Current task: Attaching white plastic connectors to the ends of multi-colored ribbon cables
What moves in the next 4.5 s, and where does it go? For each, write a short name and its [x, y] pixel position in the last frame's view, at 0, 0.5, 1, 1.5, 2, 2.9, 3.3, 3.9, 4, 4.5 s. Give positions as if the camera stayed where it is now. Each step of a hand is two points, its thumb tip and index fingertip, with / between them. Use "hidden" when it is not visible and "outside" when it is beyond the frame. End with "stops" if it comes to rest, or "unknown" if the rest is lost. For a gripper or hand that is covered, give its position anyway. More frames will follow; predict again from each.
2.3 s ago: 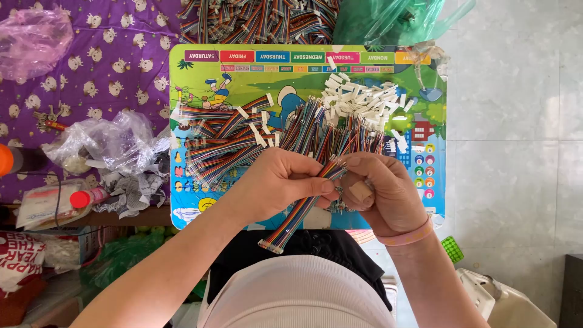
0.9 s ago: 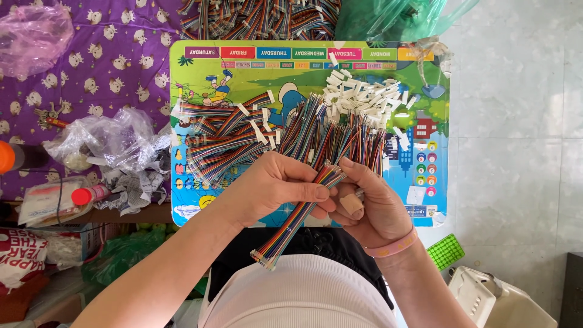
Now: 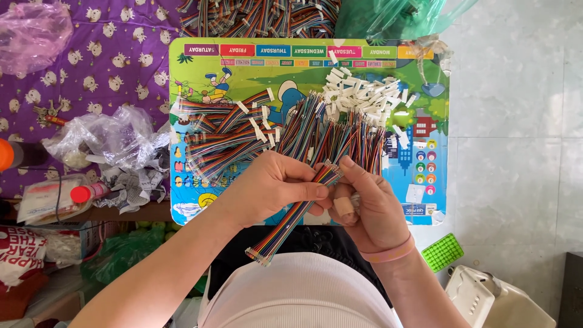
multi-colored ribbon cable: [293, 215] [293, 221] [298, 203] [288, 218] [285, 208] [284, 217] [272, 215] stops
handful of white plastic connectors: [356, 198] hidden hidden hidden [348, 193] [354, 197] [355, 216] [356, 217] [356, 217] [355, 212]
left hand: [326, 194]/[327, 195] [332, 201]/[332, 204] [328, 179]/[335, 185] [326, 187]/[330, 201] [322, 183]/[323, 195] [329, 205]/[328, 217] [315, 213]/[313, 221] [315, 213]/[314, 220] [314, 210]/[314, 219] [315, 208]/[314, 216]
right hand: [346, 164]/[327, 186] [336, 156]/[326, 185] [338, 159]/[320, 164] [333, 165]/[316, 173] [365, 170]/[330, 150] [336, 199]/[324, 183] [338, 202]/[327, 194] [340, 207]/[330, 195] [340, 206]/[329, 195] [335, 203]/[325, 193]

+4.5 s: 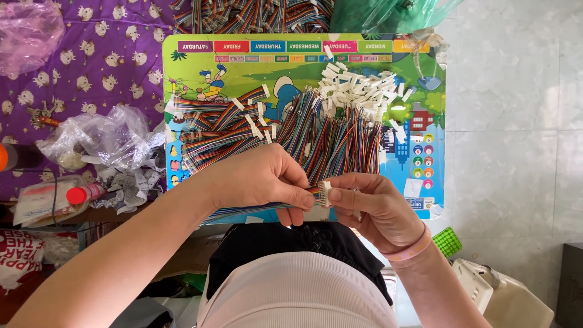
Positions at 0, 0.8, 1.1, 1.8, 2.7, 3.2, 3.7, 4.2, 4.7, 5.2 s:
multi-colored ribbon cable: [264, 208] [259, 217] [274, 213] [298, 188] [211, 130] stops
multi-colored ribbon cable: hidden hidden hidden hidden hidden [327, 138] [307, 164] [306, 205] [303, 204] [292, 191]
white plastic connector: [326, 192] [319, 198] [319, 202] [318, 186] [234, 99] stops
handful of white plastic connectors: [352, 206] [352, 198] [352, 204] [343, 191] hidden hidden hidden hidden hidden hidden
left hand: [311, 203]/[311, 211] [312, 207]/[311, 219] [306, 206]/[302, 226] [314, 190]/[298, 206] [319, 182]/[312, 184] [329, 185]/[331, 184] [318, 113]/[327, 116] [338, 177]/[332, 183] [336, 179]/[332, 184] [329, 175]/[329, 183]
right hand: [331, 197]/[322, 188] [320, 206]/[318, 199] [318, 204]/[317, 200] [315, 192]/[315, 186] [316, 192]/[322, 192] [318, 192]/[312, 193] [316, 219]/[316, 227] [337, 149]/[324, 154] [333, 158]/[325, 153] [340, 158]/[329, 156]

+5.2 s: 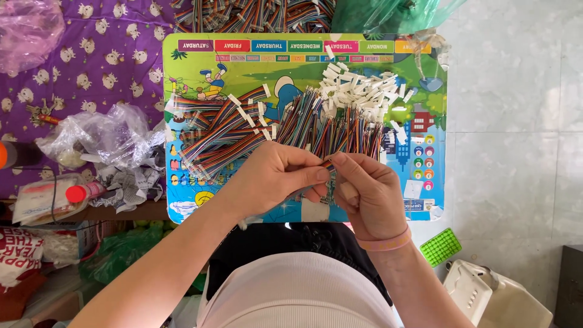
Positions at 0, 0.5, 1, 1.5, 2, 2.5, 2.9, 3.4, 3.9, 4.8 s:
multi-colored ribbon cable: [291, 193] [284, 199] [281, 212] [278, 214] [275, 214] [273, 210] [274, 207] [276, 211] [282, 209] [308, 187]
white plastic connector: hidden [332, 173] [330, 185] [322, 187] [334, 194] [334, 196] [330, 195] [330, 200] [324, 198] [328, 190]
left hand: [329, 177]/[330, 185] [320, 190]/[321, 198] [321, 202]/[324, 208] [323, 207]/[325, 212] [322, 207]/[322, 213] [318, 206]/[318, 210] [313, 206]/[315, 211] [315, 208]/[315, 216] [314, 206]/[312, 218] [319, 200]/[316, 219]
right hand: [340, 159]/[330, 157] [338, 181]/[326, 164] [329, 185]/[322, 173] [328, 194]/[320, 190] [340, 200]/[328, 191] [341, 200]/[328, 189] [334, 202]/[324, 187] [335, 205]/[328, 194] [323, 203]/[321, 195] [327, 195]/[325, 187]

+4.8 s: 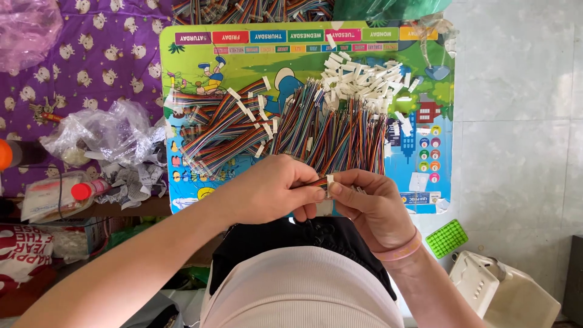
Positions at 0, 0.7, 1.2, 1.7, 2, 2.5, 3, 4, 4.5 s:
multi-colored ribbon cable: [305, 185] [209, 128] stops
multi-colored ribbon cable: hidden hidden [341, 148] [325, 141] [319, 138] [325, 121] [308, 157] [302, 202] [280, 188]
white plastic connector: [330, 184] [245, 111] stops
left hand: [320, 195]/[317, 215] [326, 174]/[313, 177] [333, 174]/[324, 180] [322, 179]/[315, 184] [334, 166]/[347, 162] [346, 168]/[349, 166] [306, 107]/[319, 104] [337, 166]/[341, 174] [312, 155]/[317, 162]
right hand: [329, 190]/[327, 182] [366, 162]/[359, 164] [353, 170]/[349, 166] [327, 185]/[318, 190] [330, 193]/[331, 199] [330, 188]/[325, 190] [323, 215]/[342, 234] [348, 152]/[338, 156] [346, 180]/[330, 148]

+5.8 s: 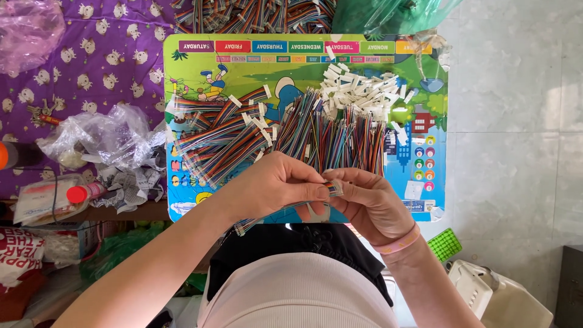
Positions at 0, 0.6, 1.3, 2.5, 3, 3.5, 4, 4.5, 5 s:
multi-colored ribbon cable: [284, 208] [274, 209] [269, 206] [268, 203] [268, 202] [270, 203] [273, 201] [274, 203] [279, 201]
white plastic connector: [335, 186] [334, 193] [334, 193] [331, 199] [334, 196] [336, 195] [336, 188] stops
handful of white plastic connectors: hidden [352, 209] [356, 210] [367, 213] [357, 212] [358, 212] hidden hidden hidden
left hand: [330, 193]/[330, 205] [322, 202]/[321, 212] [318, 200]/[319, 210] [317, 206]/[316, 214] [319, 204]/[318, 213] [321, 201]/[320, 211] [319, 195]/[319, 205] [323, 197]/[322, 211] [323, 187]/[323, 207]
right hand: [338, 184]/[328, 175] [342, 198]/[330, 189] [341, 196]/[331, 191] [340, 204]/[330, 194] [343, 201]/[332, 190] [343, 199]/[332, 191] [340, 194]/[333, 186] [344, 194]/[338, 187] [346, 193]/[338, 186]

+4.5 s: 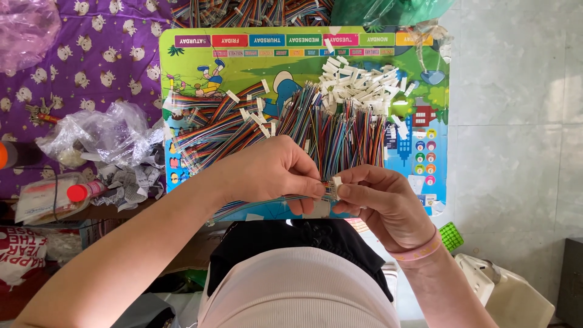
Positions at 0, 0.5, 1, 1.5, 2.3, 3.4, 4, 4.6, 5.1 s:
multi-colored ribbon cable: [271, 199] [277, 197] [277, 196] [275, 198] [283, 198] [287, 200] [302, 181] [298, 181] [289, 186]
white plastic connector: [337, 185] [338, 181] [339, 191] [335, 196] [334, 190] [329, 186] [326, 181] [322, 185] [332, 179]
left hand: [321, 192]/[320, 206] [320, 182]/[320, 202] [321, 194]/[322, 207] [319, 199]/[321, 210] [319, 198]/[317, 213] [314, 190]/[316, 210] [313, 184]/[309, 205] [310, 185]/[306, 210] [316, 161]/[318, 173]
right hand: [342, 189]/[336, 182] [344, 188]/[336, 181] [345, 198]/[340, 187] [341, 203]/[337, 192] [338, 193]/[330, 191] [328, 190]/[327, 184] [324, 186]/[323, 180] [320, 190]/[320, 185] [332, 184]/[328, 176]

